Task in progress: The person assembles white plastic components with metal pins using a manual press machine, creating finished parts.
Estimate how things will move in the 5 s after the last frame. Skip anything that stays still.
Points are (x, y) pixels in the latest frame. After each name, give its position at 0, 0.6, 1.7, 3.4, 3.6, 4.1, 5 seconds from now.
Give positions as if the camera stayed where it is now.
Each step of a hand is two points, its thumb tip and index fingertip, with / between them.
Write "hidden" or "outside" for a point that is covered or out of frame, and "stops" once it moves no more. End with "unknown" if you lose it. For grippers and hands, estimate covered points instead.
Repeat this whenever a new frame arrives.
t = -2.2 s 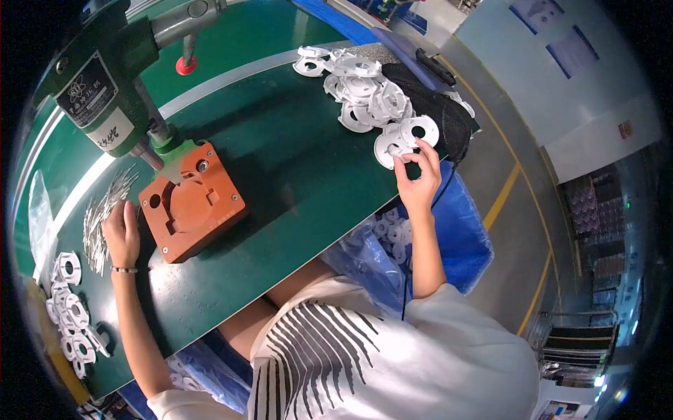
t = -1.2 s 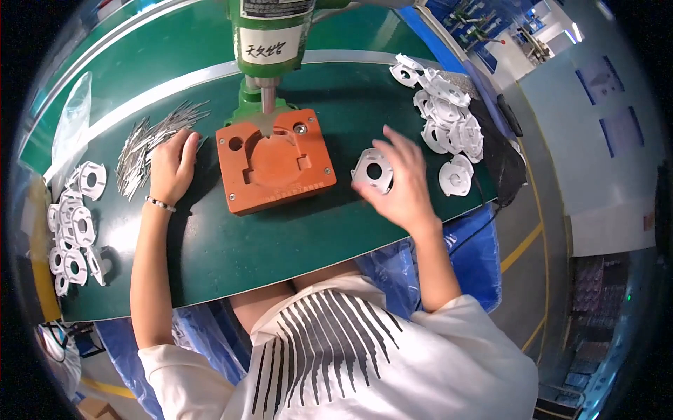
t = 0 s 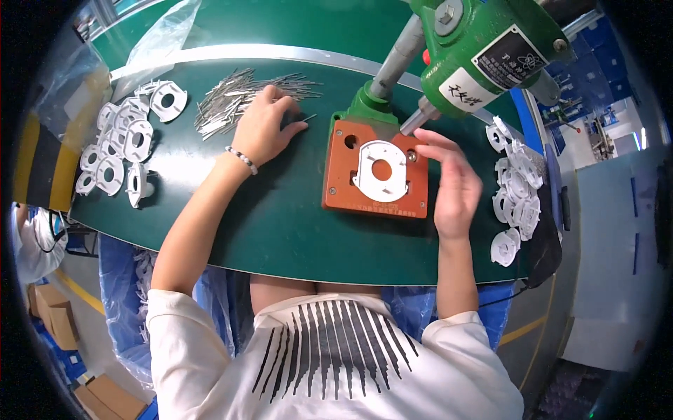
white plastic disc: (382, 170) (381, 167) (379, 169) (376, 152) (353, 154) (376, 169) (381, 169)
press lever with red knob: (427, 57) hidden hidden hidden hidden (449, 285) (430, 53)
thin metal pin: (306, 119) (341, 100) (385, 135) hidden hidden hidden hidden
left hand: (299, 122)/(292, 110) (323, 100)/(330, 88) (379, 137)/(378, 130) (370, 161)/(389, 119) (326, 137)/(335, 95) (360, 142)/(376, 116) (389, 183)/(385, 136)
right hand: (440, 161)/(416, 153) (402, 164)/(405, 156) (401, 169)/(403, 174) outside unknown

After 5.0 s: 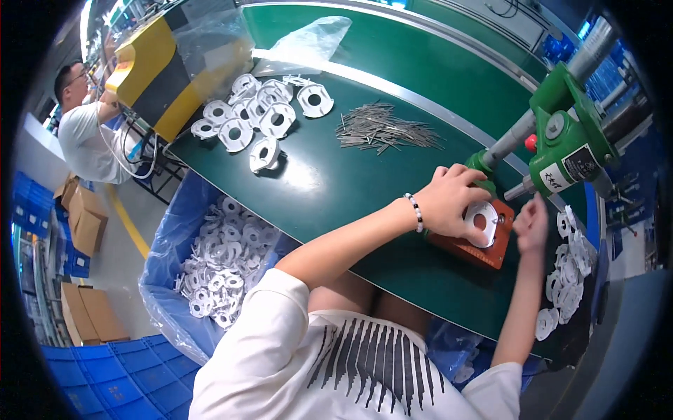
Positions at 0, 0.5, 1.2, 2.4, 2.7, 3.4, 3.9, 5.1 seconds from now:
white plastic disc: (481, 223) (337, 82) (342, 52) (285, 72) stops
white plastic disc: (545, 324) (545, 324) (542, 322) (483, 220) (482, 222) (490, 220) stops
thin metal pin: hidden hidden hidden hidden hidden hidden (412, 154) (487, 199)
left hand: (479, 237)/(486, 200) (355, 89)/(329, 67) (359, 53)/(357, 32) (414, 131)/(414, 94) (402, 121)/(412, 101) (409, 134)/(410, 127) (406, 148)/(417, 154) (481, 196)/(491, 188)
right hand: (539, 193)/(532, 207) (536, 225)/(524, 240) (524, 320)/(539, 322) (472, 242)/(483, 236) (473, 249)/(485, 231) (487, 252)/(503, 212) (486, 249)/(492, 237) (482, 229)/(494, 214)

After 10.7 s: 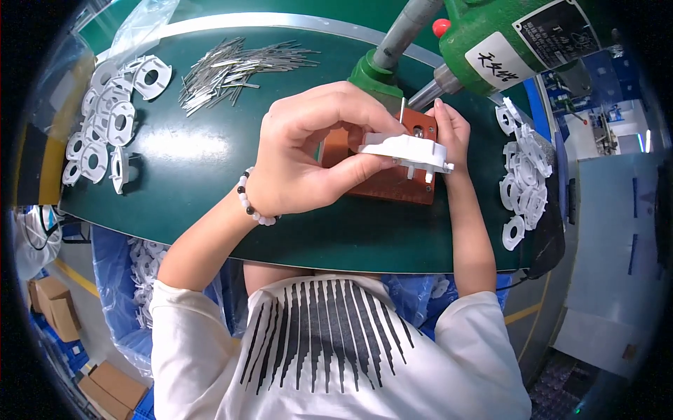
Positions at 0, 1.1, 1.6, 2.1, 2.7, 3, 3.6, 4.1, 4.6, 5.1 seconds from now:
white plastic disc: (405, 153) (349, 77) (346, 72) (342, 63) (350, 69) (166, 63) (100, 71) hidden hidden hidden
white plastic disc: (513, 232) (513, 232) (513, 232) (513, 232) (513, 232) (513, 232) (503, 216) (507, 231) (476, 210) (381, 139)
thin metal pin: (402, 111) (317, 53) (315, 48) (312, 41) hidden hidden hidden hidden hidden hidden
left hand: (377, 163)/(387, 132) (326, 88)/(319, 66) (324, 85)/(320, 60) (325, 74)/(318, 53) (328, 79)/(330, 55) (159, 69)/(149, 52) (102, 57)/(96, 39) (251, 58)/(260, 35) (261, 66)/(272, 43) (258, 78)/(272, 55)

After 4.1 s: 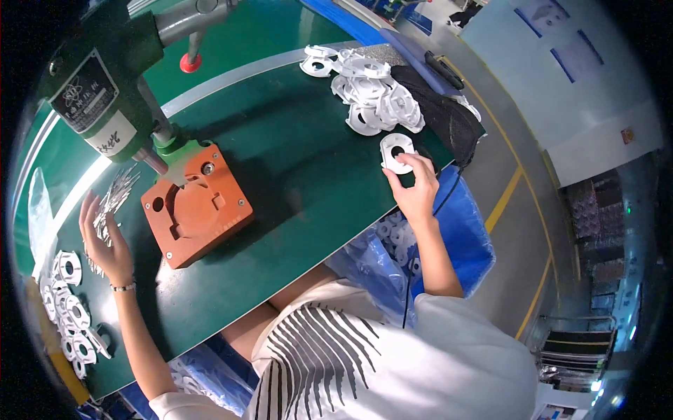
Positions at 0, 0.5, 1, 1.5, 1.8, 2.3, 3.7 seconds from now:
white plastic disc: (397, 153) (324, 173) (182, 207) (189, 205) (184, 210) (194, 206) (196, 210)
thin metal pin: hidden hidden hidden hidden hidden (124, 221) (185, 175)
left hand: (104, 213)/(95, 196) (111, 214)/(104, 195) (117, 222)/(109, 203) (123, 217)/(114, 196) (113, 213)/(105, 206) (129, 226)/(122, 221) (180, 178)/(174, 173)
right hand: (387, 170)/(401, 156) (324, 205)/(336, 184) (193, 248)/(181, 223) (203, 276)/(187, 218) (200, 230)/(191, 201) (217, 182)/(214, 182) (212, 195)/(202, 186)

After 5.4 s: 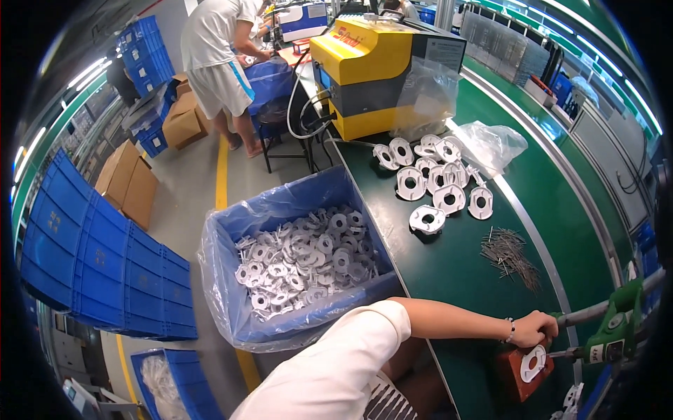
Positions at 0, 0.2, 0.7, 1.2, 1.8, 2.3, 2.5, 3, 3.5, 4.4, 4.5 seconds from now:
white plastic disc: (533, 363) (527, 355) (529, 361) (529, 361) (487, 190) (430, 143) (473, 170) hidden hidden hidden hidden
white plastic disc: (579, 388) (579, 388) (579, 388) (579, 388) (579, 388) (579, 388) (579, 388) (574, 386) (569, 385) (536, 365) (535, 365)
left hand: (540, 336)/(550, 337) (536, 332)/(546, 333) (535, 333)/(545, 334) (527, 361)/(539, 348) (500, 194)/(504, 183) (433, 141)/(432, 128) (479, 168)/(488, 157) (512, 234)/(525, 215) (520, 243)/(533, 220) (523, 249)/(539, 229) (522, 249)/(539, 229)

